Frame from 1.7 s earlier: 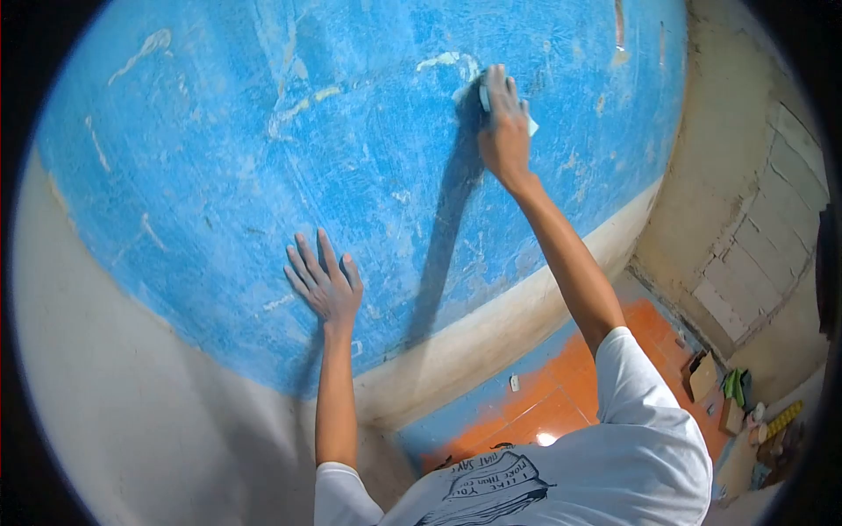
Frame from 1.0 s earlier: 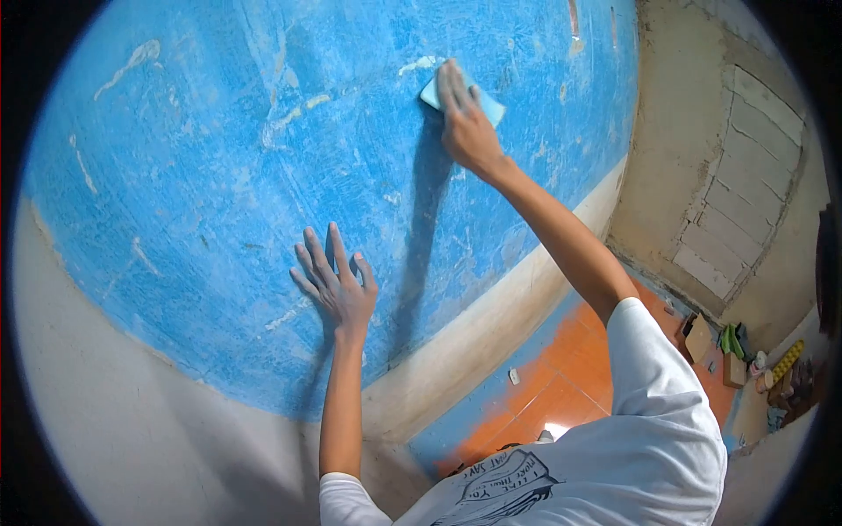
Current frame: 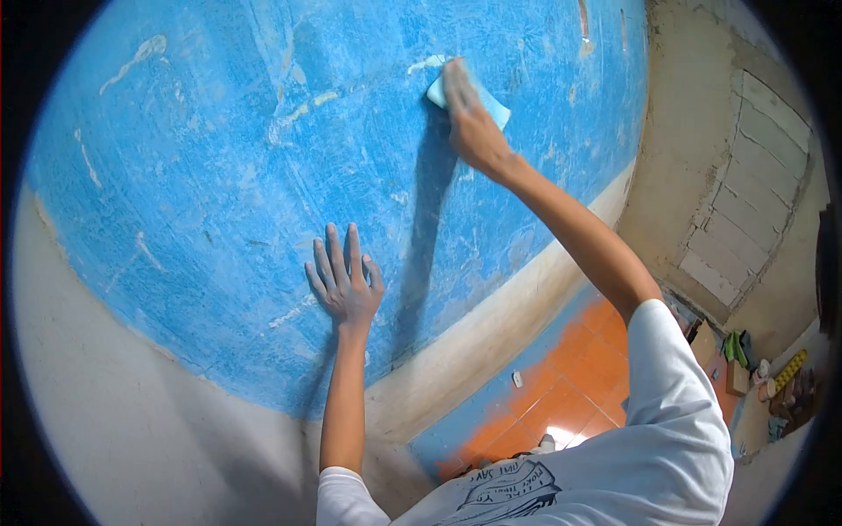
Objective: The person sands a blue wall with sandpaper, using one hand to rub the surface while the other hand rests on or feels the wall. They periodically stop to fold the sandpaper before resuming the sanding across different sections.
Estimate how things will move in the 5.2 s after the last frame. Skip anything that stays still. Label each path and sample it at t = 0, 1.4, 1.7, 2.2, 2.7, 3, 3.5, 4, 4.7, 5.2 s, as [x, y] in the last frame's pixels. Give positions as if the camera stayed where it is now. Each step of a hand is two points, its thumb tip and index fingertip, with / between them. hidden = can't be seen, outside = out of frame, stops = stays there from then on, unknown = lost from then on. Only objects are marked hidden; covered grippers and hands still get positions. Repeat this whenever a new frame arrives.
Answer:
folded sandpaper sheet: [470, 100] [476, 92] [475, 89] [445, 90] [431, 107] [421, 101] [368, 102] [344, 122] [410, 89] [430, 105]
left hand: [360, 257]/[351, 227] [360, 256]/[352, 228] [360, 256]/[352, 229] [363, 255]/[352, 228] [314, 282]/[284, 258] [313, 287]/[284, 266] [317, 292]/[287, 269] [320, 296]/[292, 273] [324, 298]/[294, 278] [343, 280]/[307, 257]
right hand: [462, 114]/[452, 69] [456, 96]/[459, 51] [452, 100]/[457, 56] [429, 108]/[419, 65] [415, 129]/[400, 83] [403, 121]/[391, 71] [350, 125]/[331, 75] [332, 149]/[307, 101] [388, 108]/[382, 58] [428, 122]/[418, 79]

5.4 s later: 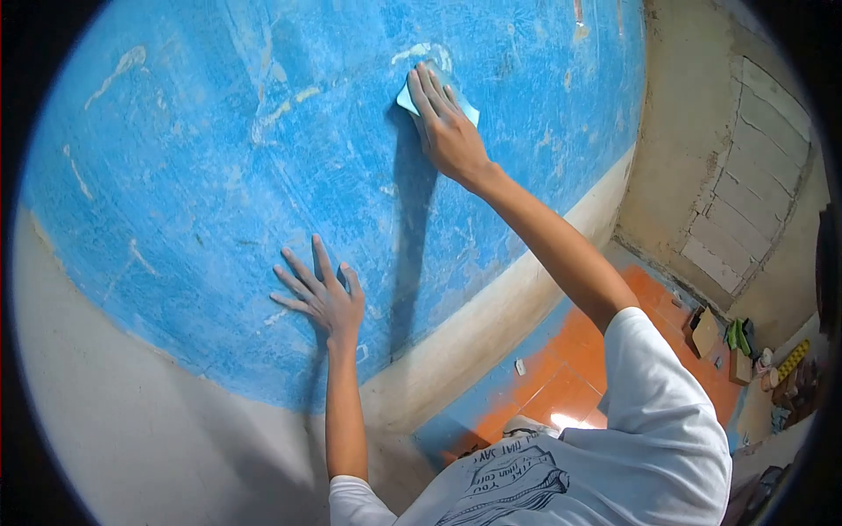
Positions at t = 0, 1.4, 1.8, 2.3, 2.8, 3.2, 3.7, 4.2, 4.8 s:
folded sandpaper sheet: [438, 101] [435, 68] [418, 84] [417, 92] [426, 88] [444, 79] [420, 85] [413, 98] [440, 333]
right hand: [434, 107]/[428, 64] [410, 78]/[412, 38] [387, 95]/[384, 56] [393, 104]/[393, 60] [398, 93]/[398, 56] [416, 85]/[417, 45] [405, 103]/[402, 58] [395, 121]/[381, 71] [446, 308]/[445, 323]

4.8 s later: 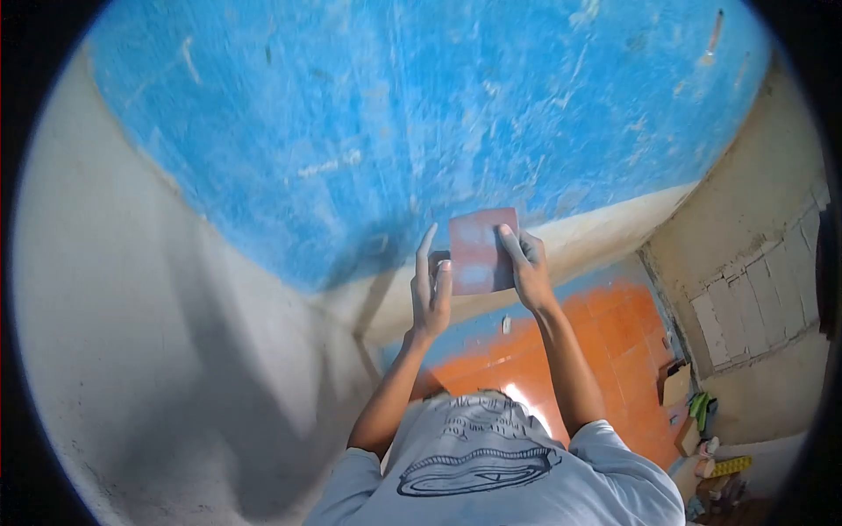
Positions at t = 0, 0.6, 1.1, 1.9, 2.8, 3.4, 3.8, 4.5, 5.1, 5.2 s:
folded sandpaper sheet: [483, 250] [472, 311] [493, 311] [545, 270] [528, 176] outside outside outside outside [579, 15]
left hand: [447, 263]/[436, 230] [459, 318]/[450, 294] [486, 323]/[477, 312] [541, 275]/[534, 275] [535, 185]/[523, 179] [551, 10]/outside [568, 15]/outside [572, 16]/outside [573, 18]/outside [573, 25]/[580, 5]
right hand: [502, 227]/[491, 242] [491, 320]/[487, 316] [509, 313]/[507, 300] [559, 269]/[560, 268] [625, 180]/[620, 174] [649, 126]/[639, 119] [650, 117]/[646, 106] [640, 111]/[639, 100] stops

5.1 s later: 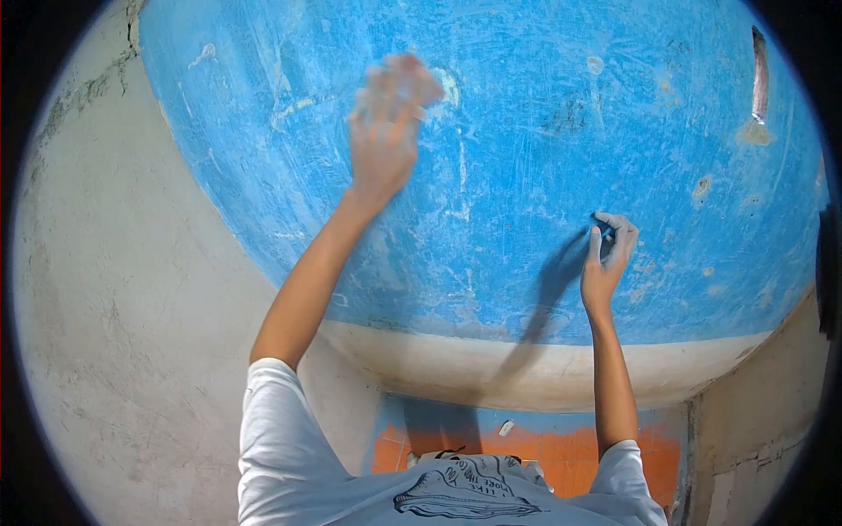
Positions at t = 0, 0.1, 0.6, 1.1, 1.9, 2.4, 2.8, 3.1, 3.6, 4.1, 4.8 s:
folded sandpaper sheet: [407, 85] [436, 108] [422, 87] [379, 73] [453, 126] [369, 71] [428, 98] [404, 81] [447, 129] [424, 95] [419, 82]
left hand: [424, 116]/[431, 84] [424, 125]/[437, 94] [434, 121]/[448, 87] [419, 107]/[409, 68] [457, 148]/[462, 111] [421, 108]/[411, 65] [442, 131]/[445, 85] [446, 126]/[449, 81] [445, 153]/[456, 115] [453, 150]/[464, 106] [437, 116]/[431, 66]
right hand: [596, 229]/[597, 217] [596, 228]/[597, 217] [590, 233]/[591, 213] [550, 225]/[570, 185] unknown

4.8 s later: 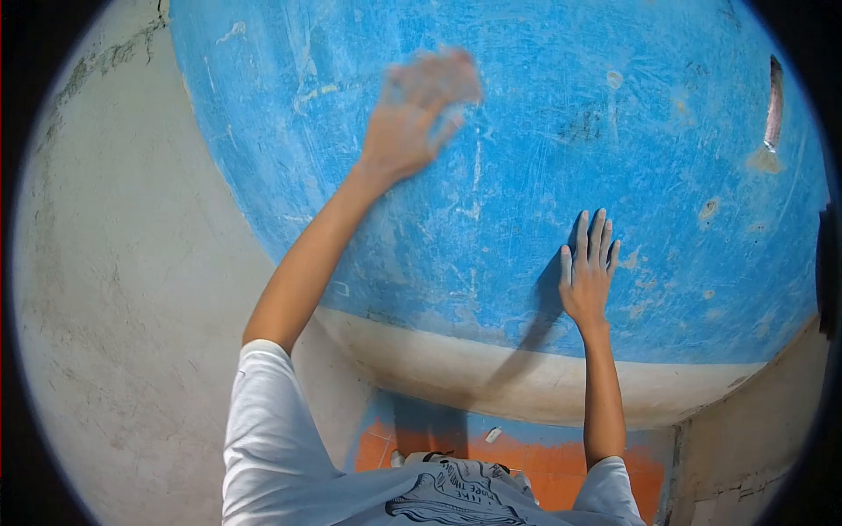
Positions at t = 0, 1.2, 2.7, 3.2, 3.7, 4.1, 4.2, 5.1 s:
folded sandpaper sheet: [443, 79] [480, 116] [438, 82] [451, 86] [437, 69] [462, 98] [461, 98] [322, 100]
left hand: [458, 114]/[457, 65] [486, 154]/[493, 105] [474, 128]/[473, 91] [462, 118]/[466, 76] [469, 114]/[470, 70] [473, 140]/[481, 95] [461, 128]/[467, 82] [353, 112]/[327, 81]

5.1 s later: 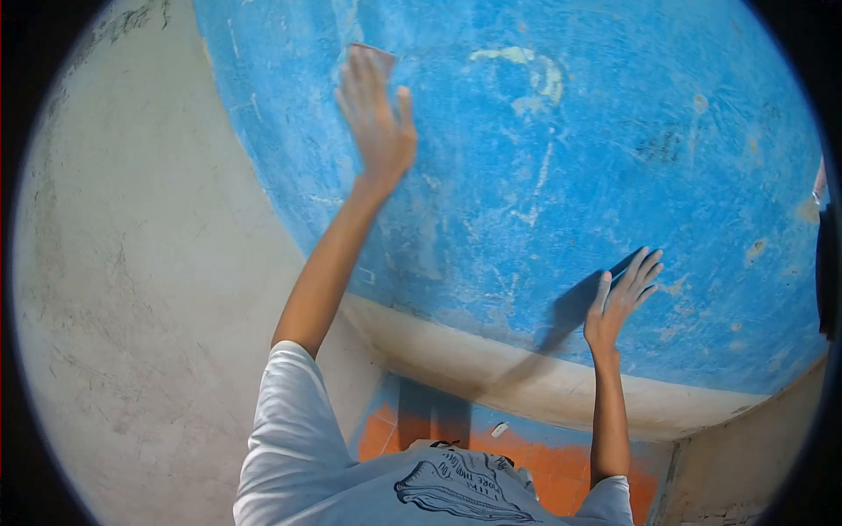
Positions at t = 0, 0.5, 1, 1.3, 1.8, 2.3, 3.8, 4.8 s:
folded sandpaper sheet: [370, 71] [343, 133] [416, 355] [409, 378] [440, 394] [533, 454] [670, 424] [719, 422]
left hand: [407, 88]/[377, 50] [361, 141]/[336, 111] [415, 354]/[411, 337] [402, 377]/[403, 372] [430, 394]/[432, 391] [517, 460]/[522, 453] [664, 427]/[661, 420] [714, 422]/[719, 409]
right hand: [609, 273]/[644, 249] [558, 281]/[602, 263] [434, 368]/[439, 356] [421, 378]/[422, 376] [460, 394]/[456, 392] [555, 456]/[550, 459] [673, 437]/[671, 432] [725, 428]/[720, 430]

